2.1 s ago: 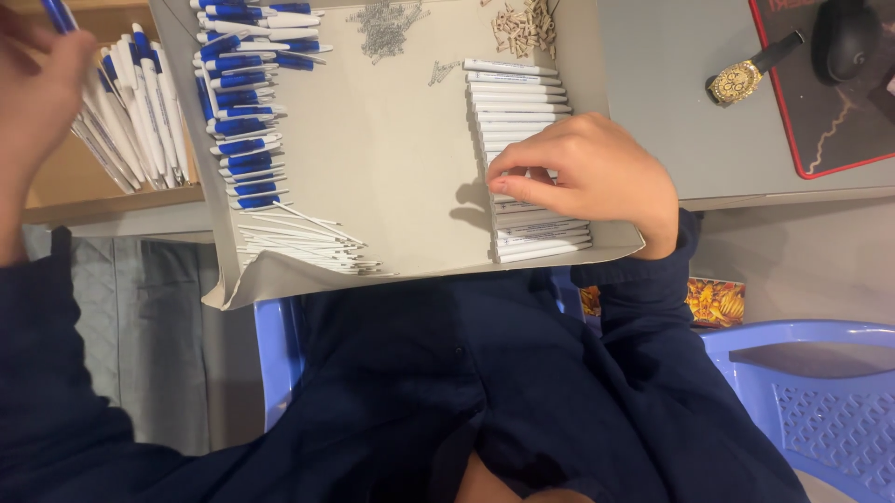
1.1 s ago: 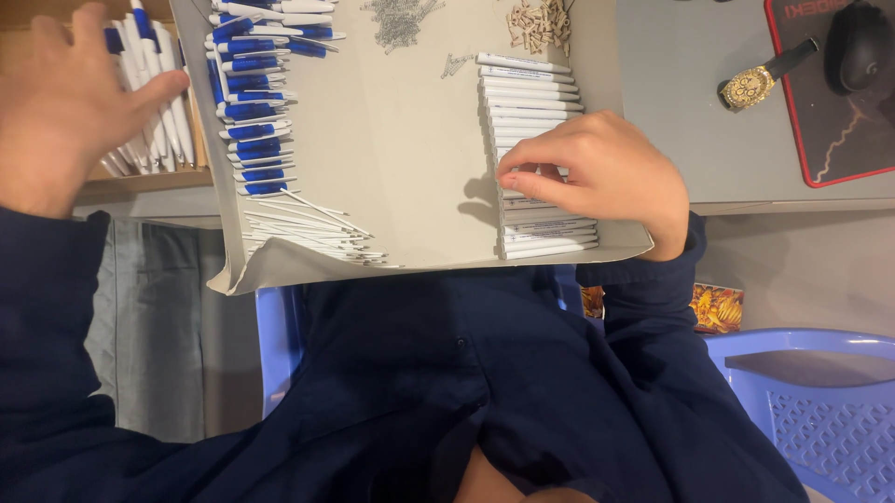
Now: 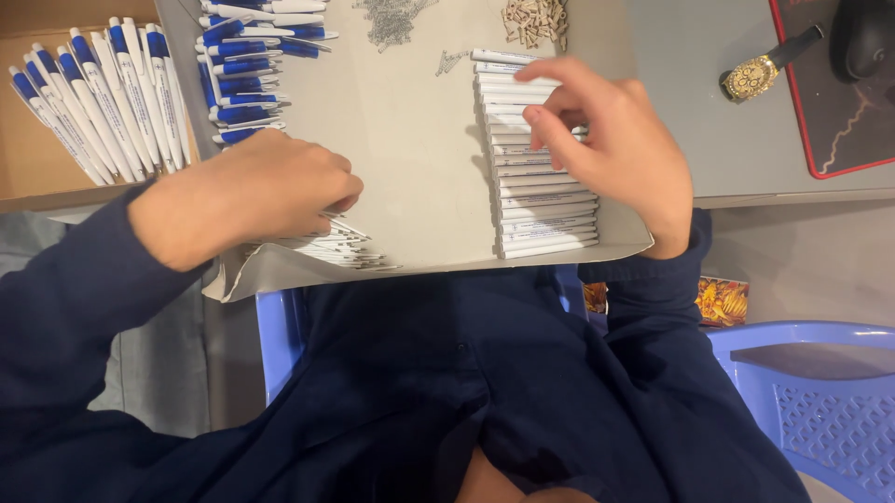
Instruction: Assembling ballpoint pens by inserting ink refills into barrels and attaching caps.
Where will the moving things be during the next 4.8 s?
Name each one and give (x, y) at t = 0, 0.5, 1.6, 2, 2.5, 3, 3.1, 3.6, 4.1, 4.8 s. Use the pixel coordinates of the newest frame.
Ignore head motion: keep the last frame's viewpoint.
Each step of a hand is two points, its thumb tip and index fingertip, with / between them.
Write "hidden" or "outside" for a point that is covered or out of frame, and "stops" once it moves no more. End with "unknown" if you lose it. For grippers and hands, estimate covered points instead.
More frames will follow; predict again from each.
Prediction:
thin white ink refill: (336, 221) (344, 225) (409, 58) (434, 41) (445, 45) (443, 41) (443, 39) (440, 35) (436, 17) (474, 95)
left hand: (312, 213)/(316, 214) (300, 195)/(308, 222) (414, 70)/(392, 61) (434, 79)/(437, 35) (438, 74)/(436, 48) (438, 73)/(431, 49) (438, 73)/(431, 47) (430, 67)/(424, 56) (440, 40)/(416, 34) (501, 111)/(485, 119)
right hand: (533, 114)/(520, 91) (522, 134)/(508, 111) (513, 148)/(504, 139) (512, 152)/(504, 143) (509, 155)/(501, 150) (509, 155)/(502, 149) (509, 154)/(501, 150) (509, 155)/(502, 151) (510, 154)/(504, 149) (515, 143)/(506, 135)

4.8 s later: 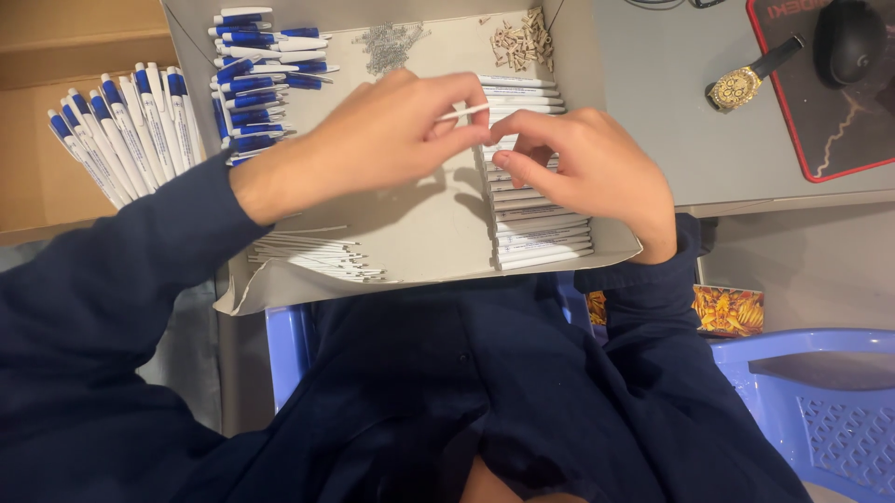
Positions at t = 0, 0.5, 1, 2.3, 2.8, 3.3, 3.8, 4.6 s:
thin white ink refill: (456, 113) (477, 115) (469, 131) (437, 151) (346, 193) (342, 204) (338, 178) (396, 170)
small metal spring: (484, 140) (505, 142) (494, 132) (476, 148) (382, 191) (380, 202) (372, 174) (425, 169)
white pen barrel: (543, 261) (543, 261) (543, 261) (543, 261) (543, 261) (531, 259) (534, 248) (508, 176)
left hand: (485, 127)/(472, 135) (472, 121)/(456, 138) (452, 134)/(441, 161) (438, 161)/(430, 150) (353, 199)/(359, 197) (353, 208)/(358, 212) (340, 184)/(348, 184) (386, 168)/(383, 173)
right hand: (501, 157)/(493, 150) (514, 145)/(514, 159) (517, 141)/(517, 162) (502, 193)/(509, 193) (523, 266)/(502, 266) (526, 264)/(508, 262) (529, 253)/(528, 250) (474, 198)/(469, 172)

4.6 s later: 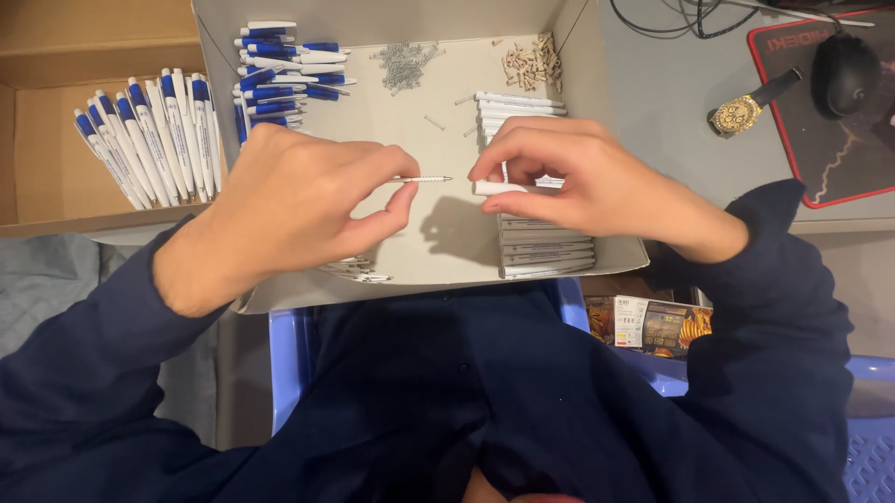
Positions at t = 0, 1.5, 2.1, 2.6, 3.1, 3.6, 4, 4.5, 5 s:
white pen barrel: (517, 189) (446, 177) (421, 191) (423, 192) (425, 189) (420, 188) (424, 184) (423, 189) (426, 191)
small beige click plunger: hidden hidden hidden hidden hidden (500, 44) (461, 127) (432, 170) (434, 174)
left hand: (400, 177)/(397, 181) (427, 172)/(413, 160) (414, 173)/(427, 167) (415, 180)/(436, 169) (419, 181)/(437, 167) (425, 175)/(434, 171) (429, 180)/(429, 168) (424, 184)/(426, 182) (425, 186)/(426, 183)
right hand: (484, 208)/(480, 184) (519, 27)/(521, 38) (519, 47)/(512, 62) (525, 50)/(515, 58) (519, 51)/(512, 67) (499, 43)/(501, 32) (457, 128)/(460, 131) (446, 157)/(437, 165) (442, 166)/(432, 173)

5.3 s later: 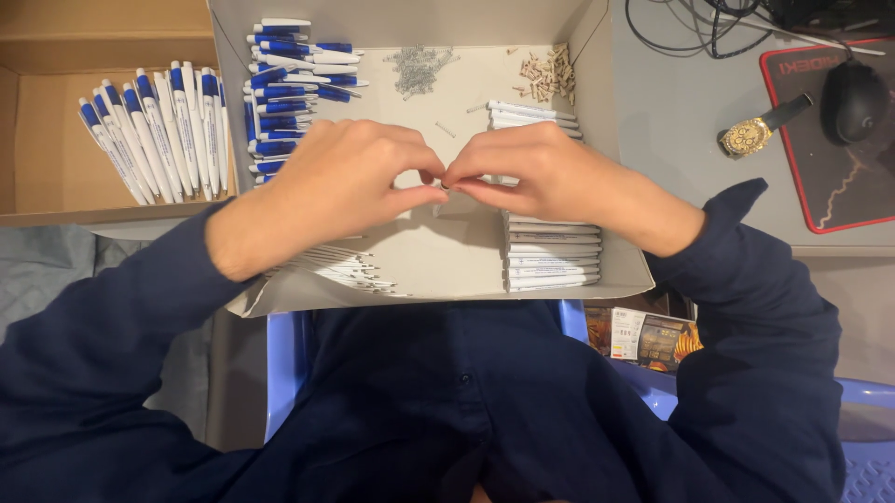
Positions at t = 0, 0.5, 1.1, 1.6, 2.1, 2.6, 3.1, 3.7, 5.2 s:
white pen barrel: (438, 201) (441, 189) (447, 196) (449, 203) (492, 140) (488, 152) (492, 166) (494, 157) (473, 188)
small beige click plunger: (445, 184) (447, 168) (457, 182) (458, 193) (450, 124) (446, 144) hidden hidden hidden
blue pen cap with white clicker: hidden (339, 92) (348, 88) (362, 89) (398, 92) (425, 142) (439, 163) (413, 158) (394, 187)
left hand: (431, 190)/(433, 184) (316, 60)/(310, 67) (326, 82)/(334, 85) (353, 88)/(354, 83) (407, 96)/(402, 87) (435, 151)/(428, 131) (451, 177)/(447, 161) (434, 165)/(447, 153) (408, 188)/(434, 178)
right hand: (461, 179)/(448, 189) (458, 180)/(449, 168) (463, 196)/(457, 180) (459, 210)/(435, 199) (470, 141)/(467, 142) (466, 156)/(451, 151) (468, 171)/(463, 169) (507, 150)/(497, 136) (520, 195)/(514, 196)

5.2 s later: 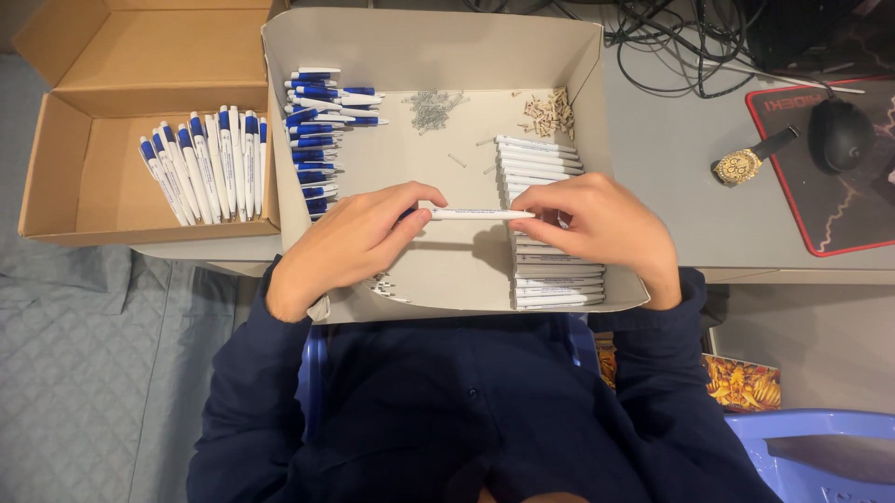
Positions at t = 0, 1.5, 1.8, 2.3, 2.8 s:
left hand: (422, 213)/(444, 206) (429, 229)/(437, 209) (428, 228)/(436, 213) (427, 218)/(432, 224) (432, 223)/(432, 231)

